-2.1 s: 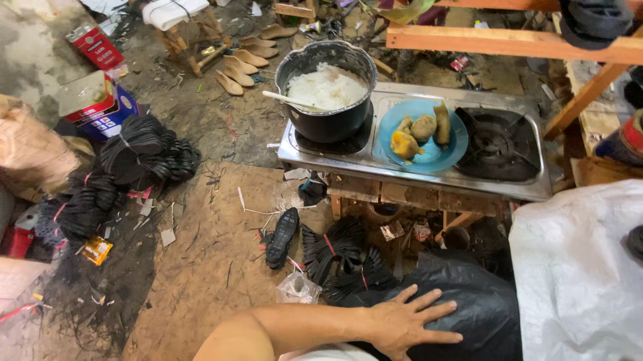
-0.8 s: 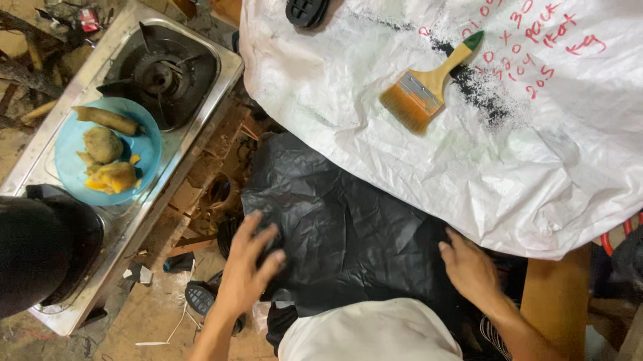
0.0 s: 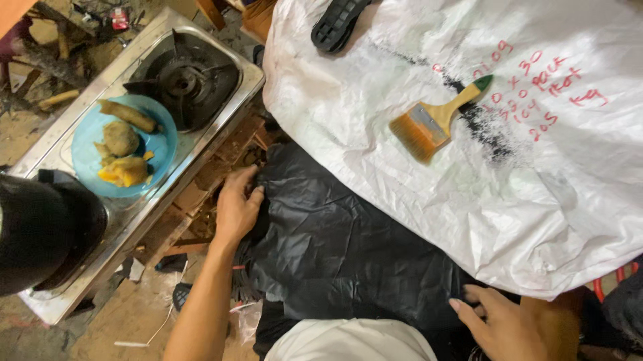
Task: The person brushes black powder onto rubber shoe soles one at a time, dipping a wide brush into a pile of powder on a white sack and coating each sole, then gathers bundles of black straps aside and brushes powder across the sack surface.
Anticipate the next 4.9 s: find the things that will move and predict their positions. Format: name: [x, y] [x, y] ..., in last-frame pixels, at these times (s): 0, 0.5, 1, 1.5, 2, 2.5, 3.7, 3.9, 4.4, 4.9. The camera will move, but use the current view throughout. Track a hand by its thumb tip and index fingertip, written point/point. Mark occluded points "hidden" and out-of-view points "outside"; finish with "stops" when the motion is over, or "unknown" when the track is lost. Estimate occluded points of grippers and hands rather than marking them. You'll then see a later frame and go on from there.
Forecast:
wide wooden brush with green tip: [436, 122] [438, 116] [505, 115] [426, 145] [411, 138] [398, 121] [399, 98] [415, 66] [401, 95] [420, 76]
black rubber shoe sole: [340, 22] [340, 22] outside [416, 125] [410, 123] [385, 98] [367, 90] [362, 99] [365, 88] [379, 113]
black plastic sheet: [347, 246] [360, 248] stops
left hand: [261, 185]/[256, 163] [339, 60]/[324, 22] [355, 67]/[343, 47] [364, 172]/[364, 153] [362, 173]/[364, 153] [368, 147]/[367, 126] [362, 134]/[361, 111] [362, 133]/[360, 112] [361, 133]/[360, 110] [362, 155]/[359, 131]
right hand: [456, 300]/[474, 280] [425, 125]/[479, 92] [486, 122]/[487, 107] [412, 153]/[415, 137] [409, 154]/[400, 141] [414, 129]/[415, 122] [413, 105]/[413, 94] [417, 102]/[417, 91] [414, 101]/[422, 92] [418, 104]/[435, 101]

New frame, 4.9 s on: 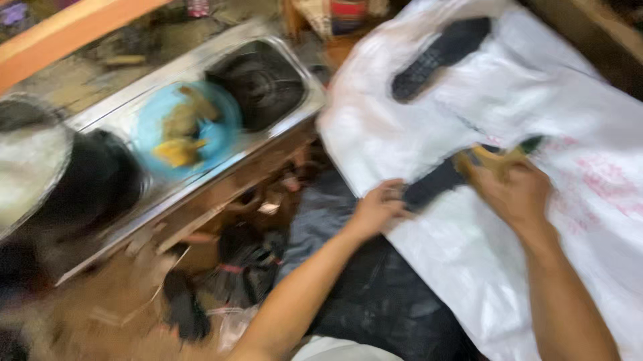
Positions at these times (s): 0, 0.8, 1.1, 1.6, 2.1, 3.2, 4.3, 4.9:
wide wooden brush with green tip: [492, 160] [464, 185] [434, 219] [433, 206] [486, 155] [487, 194] [430, 199] [523, 154]
black rubber shoe sole: [442, 180] [435, 192] [444, 183] [444, 179] [440, 184] [424, 206] [445, 184] [440, 189]
left hand: [399, 206]/[400, 182] [391, 215]/[394, 191] [394, 212]/[394, 188] [396, 210]/[393, 185] [394, 210]/[393, 184] [392, 210]/[393, 194] [385, 211]/[388, 193] [391, 221]/[397, 190]
right hand: [469, 177]/[484, 177] [487, 189]/[485, 177] [461, 215]/[451, 202] [452, 210]/[442, 194] [480, 168]/[479, 164] [473, 196]/[479, 187] [434, 204]/[446, 193] [514, 162]/[527, 162]

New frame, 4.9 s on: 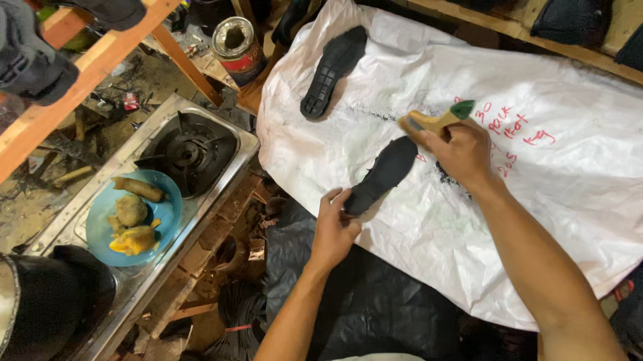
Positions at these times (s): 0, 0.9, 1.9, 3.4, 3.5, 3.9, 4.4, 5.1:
wide wooden brush with green tip: [432, 121] [405, 116] [435, 189] [423, 157] [417, 157] [429, 163] [436, 180] [451, 172]
black rubber shoe sole: [382, 175] [369, 176] [362, 171] hidden hidden hidden hidden hidden
black rubber shoe sole: [333, 71] [333, 71] [333, 71] [333, 71] [333, 71] [333, 71] [320, 50] [369, 171]
left hand: [354, 220]/[348, 191] [341, 212]/[341, 200] [329, 206]/[327, 186] unknown
right hand: [427, 131]/[438, 127] [389, 135]/[402, 138] [419, 193]/[430, 202] [426, 170]/[429, 162] [422, 170]/[425, 163] [421, 177]/[427, 174] [421, 185]/[435, 193] [434, 180]/[441, 182]

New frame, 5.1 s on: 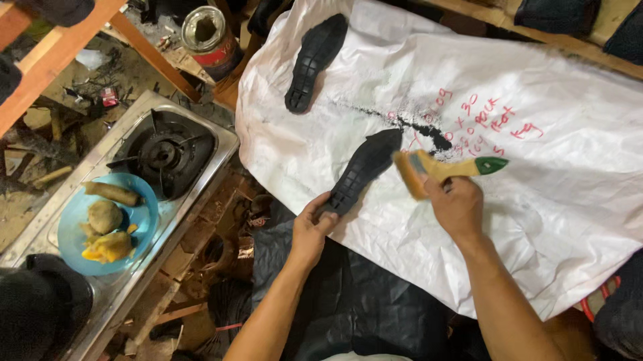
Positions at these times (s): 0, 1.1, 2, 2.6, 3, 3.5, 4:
wide wooden brush with green tip: [438, 170] [369, 188] [379, 154] [385, 162] [363, 187] [411, 112] [375, 154]
black rubber shoe sole: [362, 171] [370, 166] [365, 173] [368, 171] [372, 163] stops
right hand: [422, 178]/[429, 179] [372, 195]/[363, 187] [382, 162]/[380, 153] [384, 167]/[381, 159] [381, 177]/[371, 170] [400, 128]/[409, 122] [382, 156]/[387, 148]

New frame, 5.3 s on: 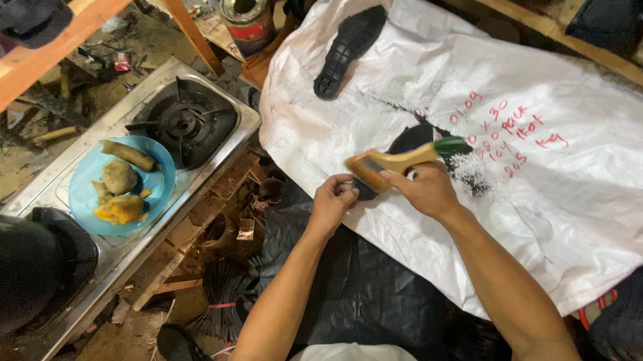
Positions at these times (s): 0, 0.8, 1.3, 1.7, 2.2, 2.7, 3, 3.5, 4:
wide wooden brush with green tip: [397, 162] [423, 118] [407, 123] [416, 118] [387, 135] [397, 121] [400, 123] [402, 154] [403, 143]
black rubber shoe sole: [397, 155] [377, 149] [373, 149] [381, 139] [364, 145] [364, 144] [365, 143] [372, 155] [373, 168]
left hand: [356, 190]/[353, 178] [358, 182]/[350, 160] [365, 175]/[360, 155] [359, 162]/[355, 152] [336, 171]/[339, 166] [337, 170]/[338, 166] [337, 170]/[339, 166] [338, 184]/[340, 178] [338, 195]/[340, 190]
right hand: [394, 168]/[400, 160] [412, 129]/[419, 127] [406, 125]/[404, 124] [406, 125]/[407, 126] [390, 145]/[400, 141] [397, 143]/[400, 138] [398, 137]/[404, 135] [399, 159]/[402, 154] [414, 153]/[416, 145]

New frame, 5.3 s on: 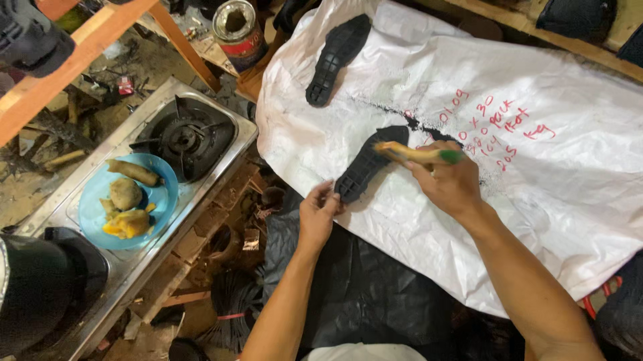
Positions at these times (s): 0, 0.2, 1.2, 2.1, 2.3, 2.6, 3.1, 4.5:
wide wooden brush with green tip: [414, 154] [445, 159] [420, 123] [434, 108] [442, 144] [458, 186] [390, 176] [394, 231]
black rubber shoe sole: [371, 163] [378, 155] [375, 163] [379, 161] [384, 157] [366, 147] [378, 169] outside
left hand: [338, 196]/[335, 181] [351, 198]/[347, 175] [343, 188]/[341, 198] [352, 197]/[347, 176] [354, 196]/[353, 174] [344, 153]/[343, 144] [346, 205]/[352, 194] [628, 359]/[611, 313]
right hand: [410, 163]/[417, 158] [430, 168]/[434, 160] [404, 131]/[418, 129] [423, 117]/[436, 116] [429, 150]/[441, 153] [441, 189]/[446, 192] [386, 187]/[396, 183] [386, 236]/[394, 246]

